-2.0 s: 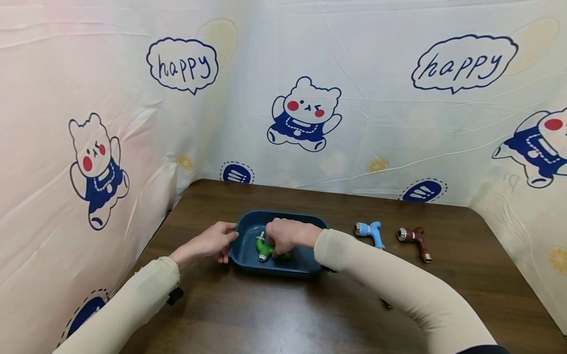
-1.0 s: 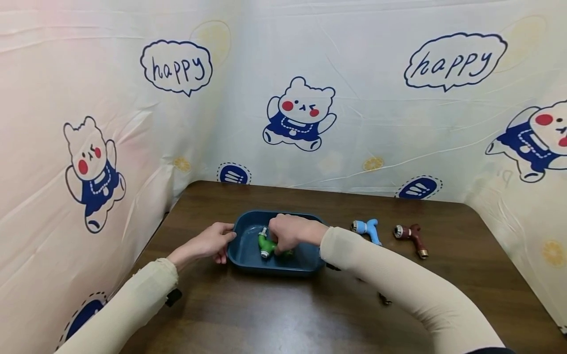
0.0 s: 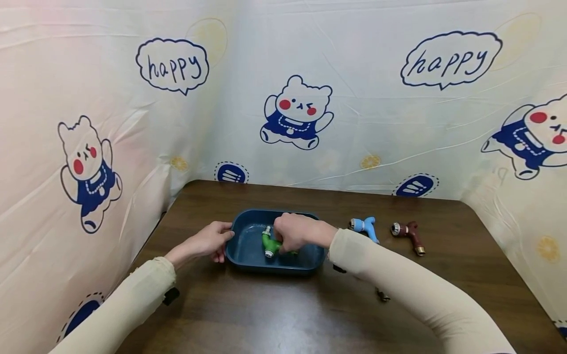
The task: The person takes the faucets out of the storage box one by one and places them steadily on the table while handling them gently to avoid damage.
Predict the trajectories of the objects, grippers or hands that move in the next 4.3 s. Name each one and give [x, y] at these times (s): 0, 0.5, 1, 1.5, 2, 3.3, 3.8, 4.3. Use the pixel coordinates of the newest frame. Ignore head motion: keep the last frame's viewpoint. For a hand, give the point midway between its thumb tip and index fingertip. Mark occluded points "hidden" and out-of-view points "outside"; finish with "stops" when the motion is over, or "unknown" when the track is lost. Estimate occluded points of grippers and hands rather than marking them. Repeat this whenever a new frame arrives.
green faucet: [274, 246] [278, 246] [282, 245] [288, 241] [292, 241] [304, 241] [311, 240] [316, 241]
right hand: [273, 251] [279, 253] [283, 252] [289, 249] [292, 249] [304, 248] [311, 248] [317, 250]

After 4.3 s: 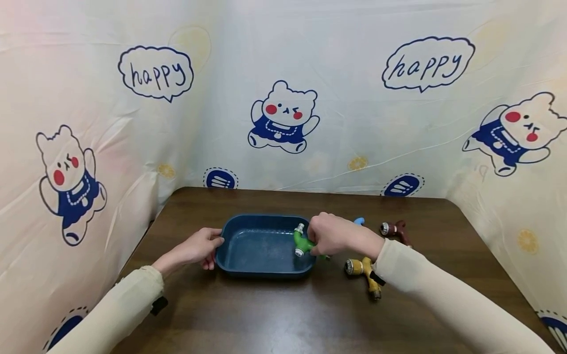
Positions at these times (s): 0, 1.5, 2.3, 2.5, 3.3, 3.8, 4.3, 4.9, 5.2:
green faucet: [305, 244] [321, 246] [330, 249] [333, 249] [345, 250] [351, 253] [358, 254] [366, 256] [371, 257]
right hand: [306, 252] [320, 255] [332, 257] [334, 259] [346, 260] [352, 261] [360, 262] [366, 265] [371, 266]

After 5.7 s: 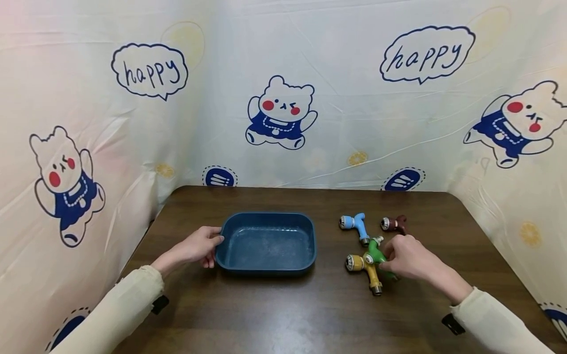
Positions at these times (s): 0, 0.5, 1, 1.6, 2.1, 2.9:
green faucet: [378, 257] [385, 260] [394, 263] [402, 265] [408, 267] [410, 267]
right hand: [377, 267] [382, 271] [393, 275] [400, 277] stops

